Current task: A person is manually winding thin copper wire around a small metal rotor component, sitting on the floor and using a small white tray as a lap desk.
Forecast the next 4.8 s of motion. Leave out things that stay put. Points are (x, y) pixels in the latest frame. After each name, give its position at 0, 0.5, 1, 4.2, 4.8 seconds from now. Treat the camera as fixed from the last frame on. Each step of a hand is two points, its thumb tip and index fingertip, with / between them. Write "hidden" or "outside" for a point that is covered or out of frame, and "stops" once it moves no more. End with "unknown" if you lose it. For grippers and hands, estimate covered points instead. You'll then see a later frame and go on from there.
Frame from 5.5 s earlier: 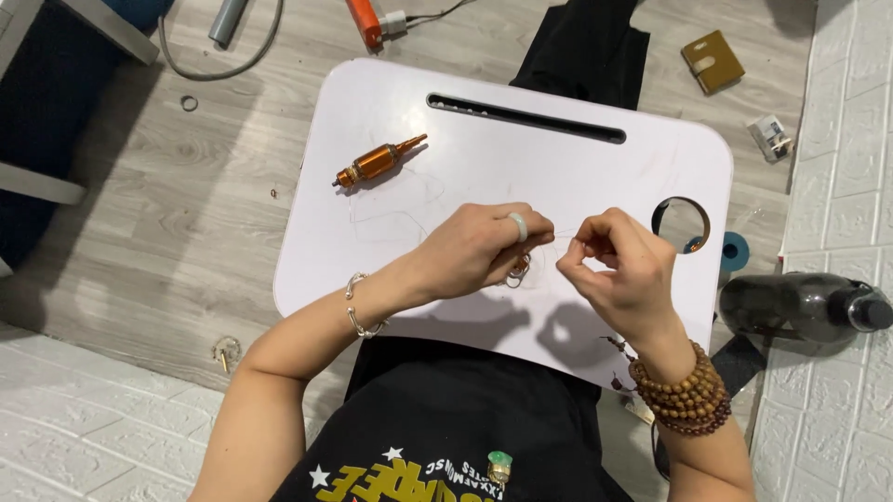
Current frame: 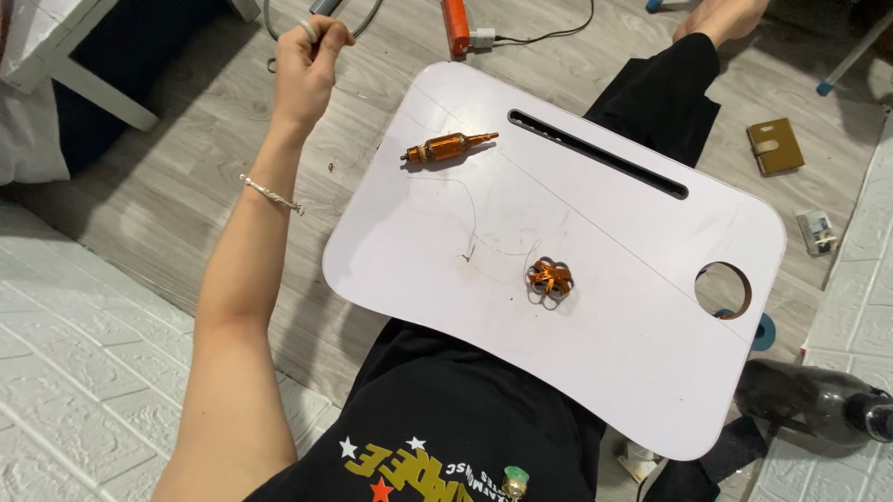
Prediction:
thin copper wire: (572, 211) (545, 192) (618, 218) (643, 156) (618, 165)
left hand: (342, 29)/(352, 45) (339, 27)/(349, 35) (541, 179)/(538, 179) (546, 123)/(547, 125) (605, 184)/(608, 189)

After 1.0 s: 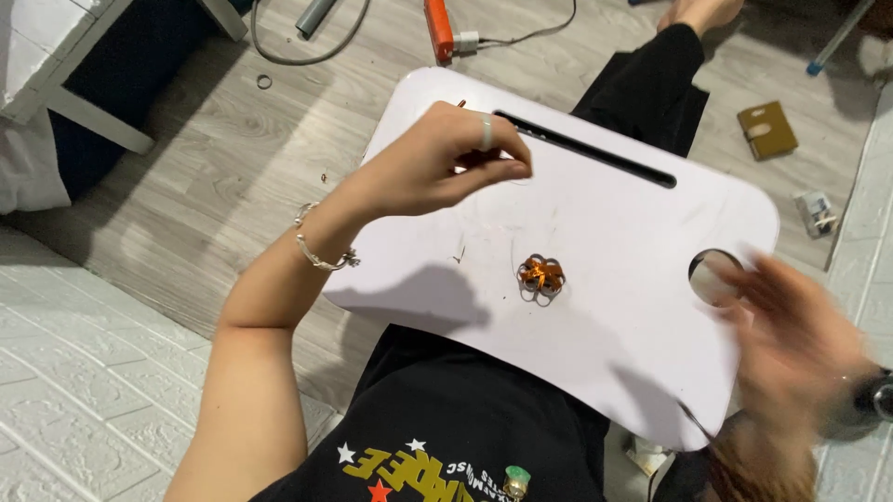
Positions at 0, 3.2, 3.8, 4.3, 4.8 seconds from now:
thin copper wire: (600, 209) (625, 147) (602, 157) (654, 354) (737, 313)
left hand: (522, 174)/(519, 175) (529, 118)/(529, 120) (589, 176)/(593, 181) (580, 306)/(552, 303) (685, 344)/(697, 308)

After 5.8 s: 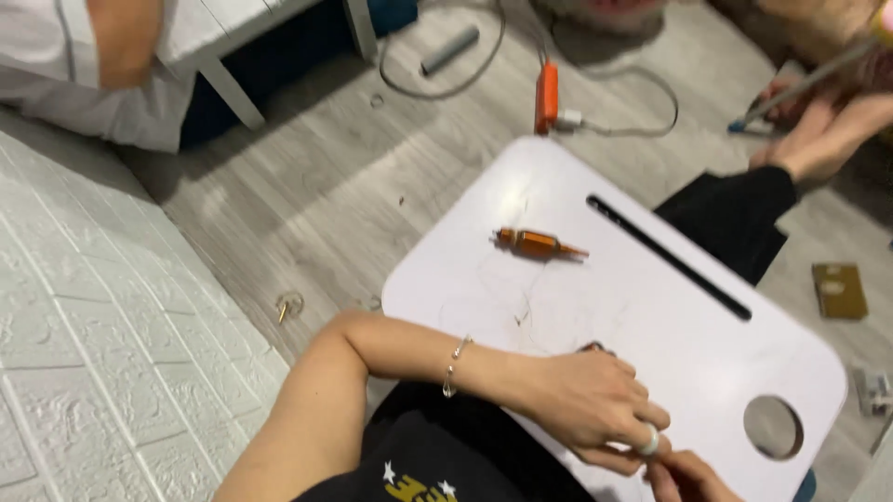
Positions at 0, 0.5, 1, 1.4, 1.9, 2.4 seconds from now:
thin copper wire: hidden hidden hidden hidden (683, 427) (654, 397)
left hand: (639, 462)/(641, 452) (628, 400)/(626, 396) (608, 455)/(617, 458) (607, 382)/(596, 372) (676, 400)/(686, 398) (620, 371)/(618, 365)

